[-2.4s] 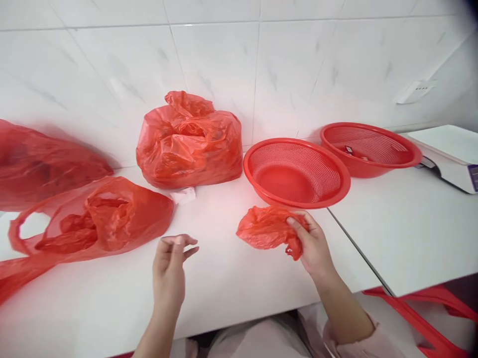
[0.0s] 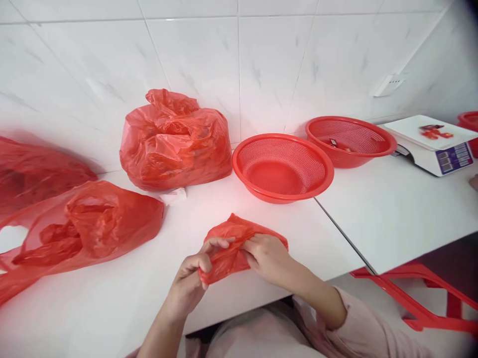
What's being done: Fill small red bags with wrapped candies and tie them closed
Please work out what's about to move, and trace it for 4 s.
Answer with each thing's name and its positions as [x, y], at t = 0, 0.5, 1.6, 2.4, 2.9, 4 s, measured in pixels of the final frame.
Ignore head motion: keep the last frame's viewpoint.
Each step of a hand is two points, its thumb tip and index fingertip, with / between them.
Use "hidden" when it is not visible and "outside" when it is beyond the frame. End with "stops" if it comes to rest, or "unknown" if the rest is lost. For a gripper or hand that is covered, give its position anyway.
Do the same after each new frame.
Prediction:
red plastic mesh basket: [350, 140] [350, 140] [350, 140] [350, 140] [392, 114] [290, 169]
left hand: [215, 268]/[202, 288] [164, 246]/[170, 256] [197, 257]/[218, 253] [191, 250]/[198, 235] [238, 183]/[233, 177] [197, 228]/[200, 225]
right hand: [245, 251]/[238, 253] [264, 251]/[254, 231] [262, 247]/[245, 234] [345, 158]/[362, 149] [379, 146]/[395, 146] [320, 200]/[321, 191]

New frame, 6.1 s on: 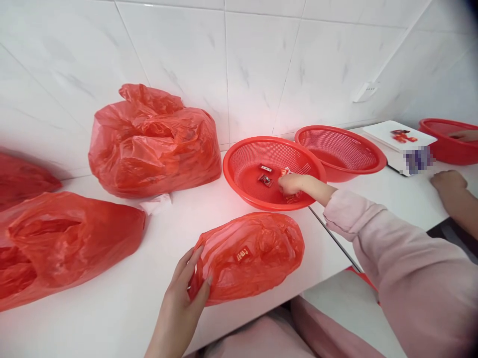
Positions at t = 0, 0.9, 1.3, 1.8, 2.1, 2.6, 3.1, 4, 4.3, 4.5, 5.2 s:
small red candy with gold print: hidden hidden [278, 186] [243, 247] [243, 247] [243, 247] [243, 247] [243, 247] hidden hidden hidden
dark brown wrapped candy: [265, 180] [265, 180] [265, 180] [265, 181] [265, 182] [261, 177] [241, 260] stops
red candy packet with white label: [266, 168] [266, 168] [266, 168] [266, 168] [266, 168] hidden hidden [245, 205] [249, 245] stops
right hand: [277, 195]/[279, 192] [282, 201]/[279, 194] [275, 193]/[273, 193] [257, 194]/[251, 197] [267, 187]/[260, 183] [257, 172]/[256, 183] [251, 174]/[249, 178] [248, 202]/[236, 200] [251, 205]/[242, 204] [271, 177]/[266, 169] [272, 184]/[256, 171]

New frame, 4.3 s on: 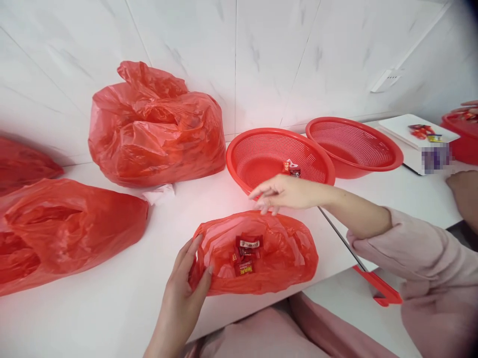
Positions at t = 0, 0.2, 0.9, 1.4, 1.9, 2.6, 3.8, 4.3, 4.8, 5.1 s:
small red plastic bag: [254, 253] [257, 257] [258, 257] [260, 258] [258, 260] [259, 260] [259, 265] [256, 270] [241, 294] [222, 295]
small red candy with gold print: hidden hidden [279, 171] [262, 273] [262, 273] [262, 273] [262, 273] [262, 273] hidden hidden
dark brown wrapped candy: [295, 174] [295, 174] [295, 174] [295, 174] [278, 182] [257, 253] [257, 253] [257, 253] hidden hidden
left hand: [208, 263]/[202, 235] [208, 265]/[203, 236] [208, 262]/[202, 234] [209, 264]/[203, 236] [208, 265]/[202, 237] [209, 265]/[201, 236] [209, 267]/[200, 236] [194, 272]/[191, 265] [137, 294]/[119, 316] [114, 316]/[101, 347]
right hand: [259, 199]/[249, 198] [279, 170]/[273, 161] [282, 178]/[265, 164] [270, 188]/[257, 173] [282, 192]/[278, 188] [268, 178]/[266, 171] [274, 237]/[262, 229] [314, 252]/[304, 243] [311, 209]/[295, 203] [289, 216]/[273, 211]

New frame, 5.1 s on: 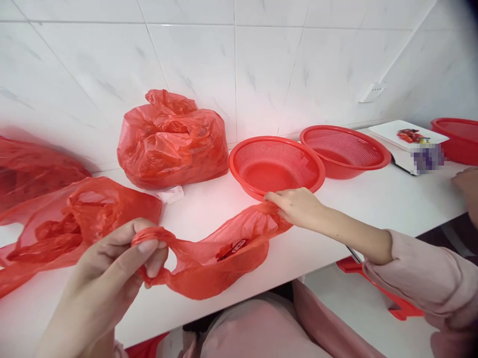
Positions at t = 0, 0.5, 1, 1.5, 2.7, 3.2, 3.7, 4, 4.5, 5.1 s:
small red plastic bag: [224, 257] [228, 247] [220, 245] [217, 236] [200, 228] [215, 242] [230, 242] [224, 247] [230, 249] [230, 260]
left hand: [158, 237]/[148, 260] [141, 227]/[148, 246] [105, 223]/[123, 203] [94, 207]/[115, 201] [209, 204]/[215, 209] [203, 211]/[213, 200] [169, 252]/[175, 259] [187, 240]/[207, 232] [200, 246]/[210, 238] [223, 248]/[231, 243]
right hand: [282, 206]/[269, 203] [259, 203]/[251, 187] [293, 170]/[271, 155] [297, 129]/[304, 153] [216, 183]/[206, 181] [222, 204]/[223, 213] [271, 205]/[281, 210] [245, 225]/[245, 213] [258, 226]/[258, 230] [236, 246]/[238, 245]

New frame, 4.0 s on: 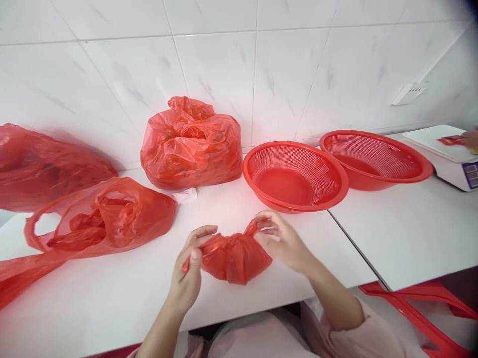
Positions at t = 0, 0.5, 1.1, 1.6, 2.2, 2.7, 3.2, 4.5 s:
small red plastic bag: [235, 258] [241, 259] [240, 269] [236, 263] [245, 269] [242, 268] [240, 254] [239, 270]
left hand: [199, 247]/[218, 239] [211, 252]/[221, 244] [234, 256]/[241, 252] [197, 261]/[194, 279] [240, 249]/[246, 246] [239, 238]/[246, 238] [241, 249]/[239, 249] [230, 247]/[233, 245]
right hand: [258, 235]/[259, 222] [271, 237]/[271, 242] [246, 255]/[249, 254] [282, 235]/[289, 236] [229, 237]/[230, 232] [237, 218]/[238, 219] [255, 250]/[253, 238] [238, 246]/[237, 249]

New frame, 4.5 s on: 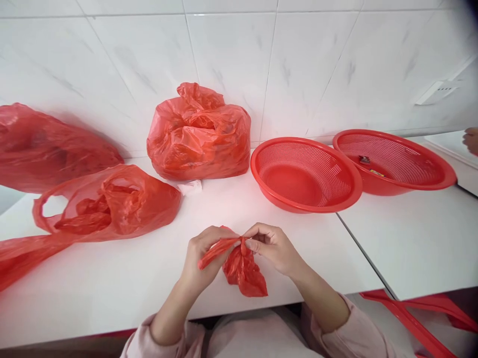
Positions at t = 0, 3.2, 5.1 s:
left hand: [235, 243]/[238, 241] outside [327, 209]/[328, 208]
right hand: [244, 242]/[242, 245] [223, 287]/[207, 282] unknown

